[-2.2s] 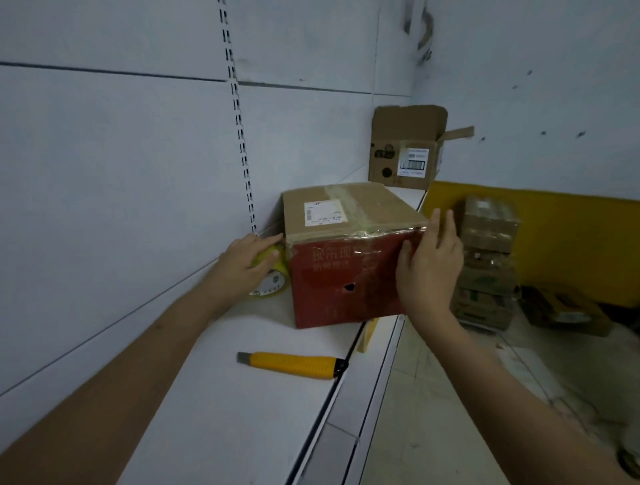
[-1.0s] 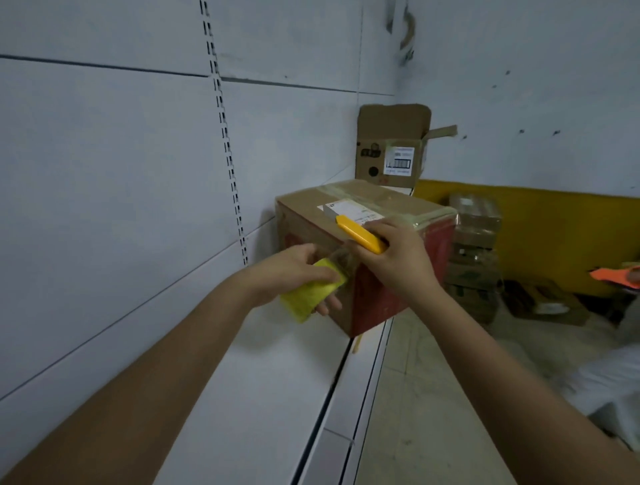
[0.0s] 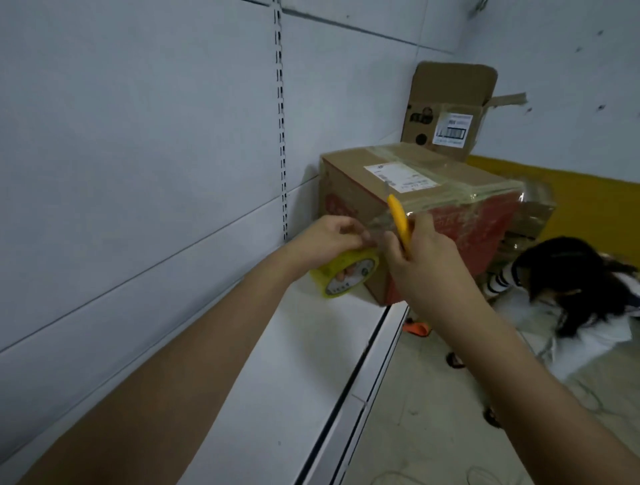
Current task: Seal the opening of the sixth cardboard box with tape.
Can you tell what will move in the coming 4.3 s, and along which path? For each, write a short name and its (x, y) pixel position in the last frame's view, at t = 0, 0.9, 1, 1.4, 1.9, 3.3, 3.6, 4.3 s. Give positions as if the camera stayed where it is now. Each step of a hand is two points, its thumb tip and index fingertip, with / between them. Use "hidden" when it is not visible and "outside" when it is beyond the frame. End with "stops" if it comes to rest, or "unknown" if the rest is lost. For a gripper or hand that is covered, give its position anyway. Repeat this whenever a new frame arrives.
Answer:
red and brown cardboard box: (415, 215) (415, 215) (415, 215) (415, 215) (417, 214) (348, 229) stops
yellow tape roll: (346, 270) (323, 275) (316, 285) (314, 253) (350, 220) (331, 159) (487, 137) (455, 157)
yellow utility knife: (401, 224) (361, 244) (366, 260) (465, 182) (539, 190) (484, 247) (516, 199) (449, 153)
left hand: (370, 238)/(369, 239) (345, 241)/(346, 246) (341, 253)/(342, 259) (324, 219)/(323, 224) (377, 204)/(371, 203) (329, 120)/(326, 117) (501, 102)/(510, 100) (456, 136)/(456, 139)
right hand: (384, 230)/(401, 235) (367, 278)/(375, 259) (374, 291)/(377, 276) (448, 196)/(451, 199) (520, 198)/(514, 215) (458, 222)/(444, 238) (503, 181)/(490, 188) (449, 160)/(442, 164)

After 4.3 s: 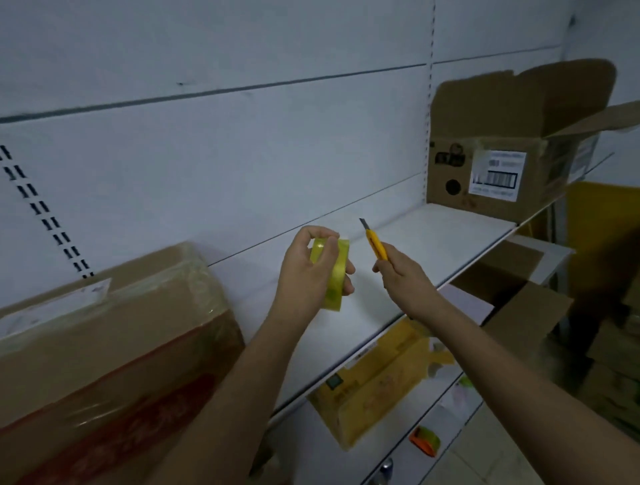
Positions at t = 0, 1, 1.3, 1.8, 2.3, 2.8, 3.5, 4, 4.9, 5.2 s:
red and brown cardboard box: (105, 370) (105, 370) (121, 370) (142, 371) (190, 356) (190, 356) (190, 356) (150, 365) (104, 389) (82, 406)
yellow tape roll: (331, 273) (298, 265) (281, 296) (267, 368) (273, 343) outside outside outside (169, 441) (155, 462)
left hand: (333, 237)/(335, 241) (286, 239)/(289, 242) (264, 264)/(269, 268) (245, 317)/(249, 320) (287, 295)/(253, 282) (173, 427)/(84, 384) (156, 424)/(93, 385) (130, 435)/(90, 390) (147, 389)/(111, 411) (143, 399)/(121, 428)
right hand: (382, 257)/(373, 261) (277, 235)/(261, 219) (212, 271)/(178, 243) (195, 294)/(171, 280) (237, 292)/(253, 293) (201, 235)/(209, 239) (176, 246)/(164, 258) (134, 374)/(99, 375) (146, 357)/(113, 349) (285, 286)/(283, 273)

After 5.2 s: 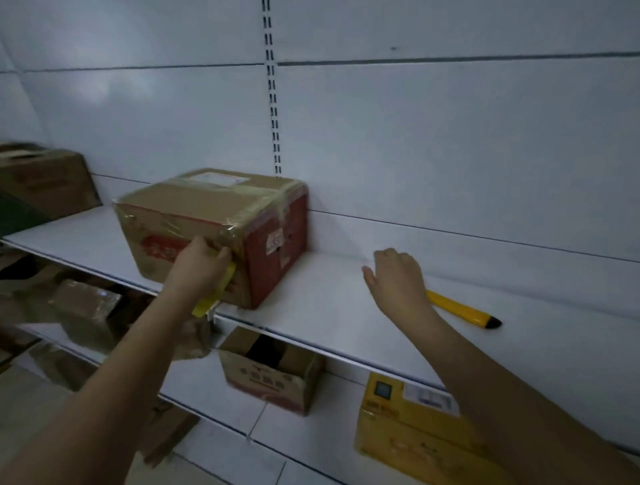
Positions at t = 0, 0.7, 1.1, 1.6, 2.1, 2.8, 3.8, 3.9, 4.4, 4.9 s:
red and brown cardboard box: (215, 232) (215, 232) (215, 232) (215, 232) (215, 232) (215, 232) (215, 232) (215, 232) (215, 232) (188, 230)
yellow tape roll: (214, 288) (217, 294) (208, 308) (203, 302) (198, 306) (318, 358) (334, 381) stops
yellow utility knife: (458, 309) (191, 247) (274, 303) (331, 301) stops
left hand: (227, 252)/(219, 261) (229, 266)/(222, 268) (219, 272)/(219, 278) (209, 266)/(210, 273) (204, 269)/(206, 274) (331, 329)/(334, 325) (334, 331)/(306, 305) (310, 317)/(283, 297) (198, 215)/(190, 202) (181, 206)/(196, 200)
right hand: (367, 266)/(380, 257) (248, 266)/(254, 259) (308, 307)/(307, 295) (232, 227)/(232, 198) (218, 239)/(214, 208) (329, 312)/(333, 315) (354, 327)/(361, 300) (350, 307)/(354, 284) (240, 210)/(247, 190) (256, 185)/(285, 181)

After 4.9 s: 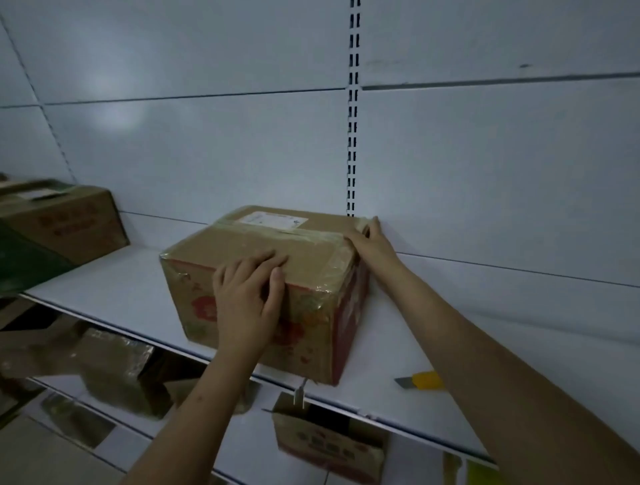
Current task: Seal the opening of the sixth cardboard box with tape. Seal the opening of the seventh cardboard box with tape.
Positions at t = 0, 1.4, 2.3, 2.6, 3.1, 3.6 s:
red and brown cardboard box: (270, 290) (94, 267) (13, 240) (18, 250) stops
left hand: (274, 267)/(284, 256) (25, 285)/outside outside (136, 220)/(148, 204) (527, 438)/(561, 427) outside
right hand: (343, 230)/(367, 221) (124, 271)/(138, 227) (35, 230)/(76, 203) (176, 177)/(201, 164) outside unknown

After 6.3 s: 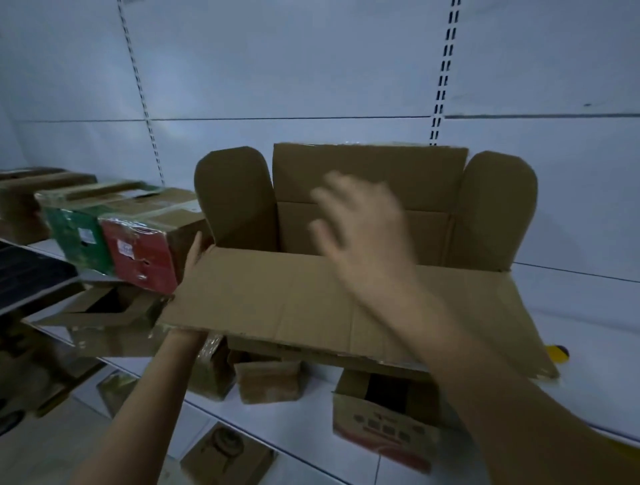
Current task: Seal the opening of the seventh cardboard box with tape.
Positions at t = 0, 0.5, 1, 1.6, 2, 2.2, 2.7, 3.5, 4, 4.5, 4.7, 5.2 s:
brown cardboard box with barcode label: hidden hidden (379, 278) (371, 279) (343, 283) (341, 285) (342, 288) (335, 277) (333, 282) (327, 287) (322, 286) (333, 283)

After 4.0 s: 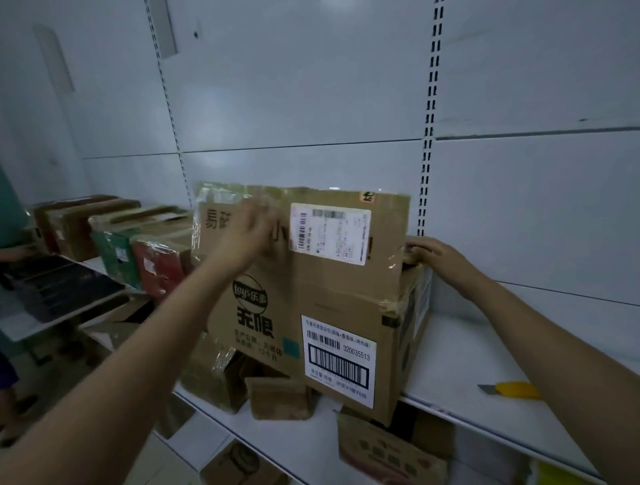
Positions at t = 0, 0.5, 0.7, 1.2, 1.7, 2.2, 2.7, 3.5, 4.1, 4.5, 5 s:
yellow tape roll: (552, 475) (552, 475) (552, 475) (552, 475) (552, 475) (552, 475) outside outside (514, 368) (429, 213) (412, 229)
left hand: (282, 219)/(272, 193) (355, 263)/(360, 252) (352, 269)/(359, 258) (369, 254)/(372, 260) (476, 317)/(483, 312) (469, 355)/(480, 353) (565, 468)/(510, 457) (559, 459)/(551, 463) (577, 333)/(552, 343) (419, 221)/(434, 174) (400, 233)/(405, 221)
right hand: (407, 245)/(400, 249) (411, 248)/(406, 248) (395, 239)/(394, 248) (432, 255)/(426, 241) (564, 423)/(569, 422) (586, 444)/(573, 422) (589, 440)/(568, 414) (588, 436)/(572, 411) (548, 309)/(552, 323) (483, 195)/(478, 207) (453, 239)/(449, 248)

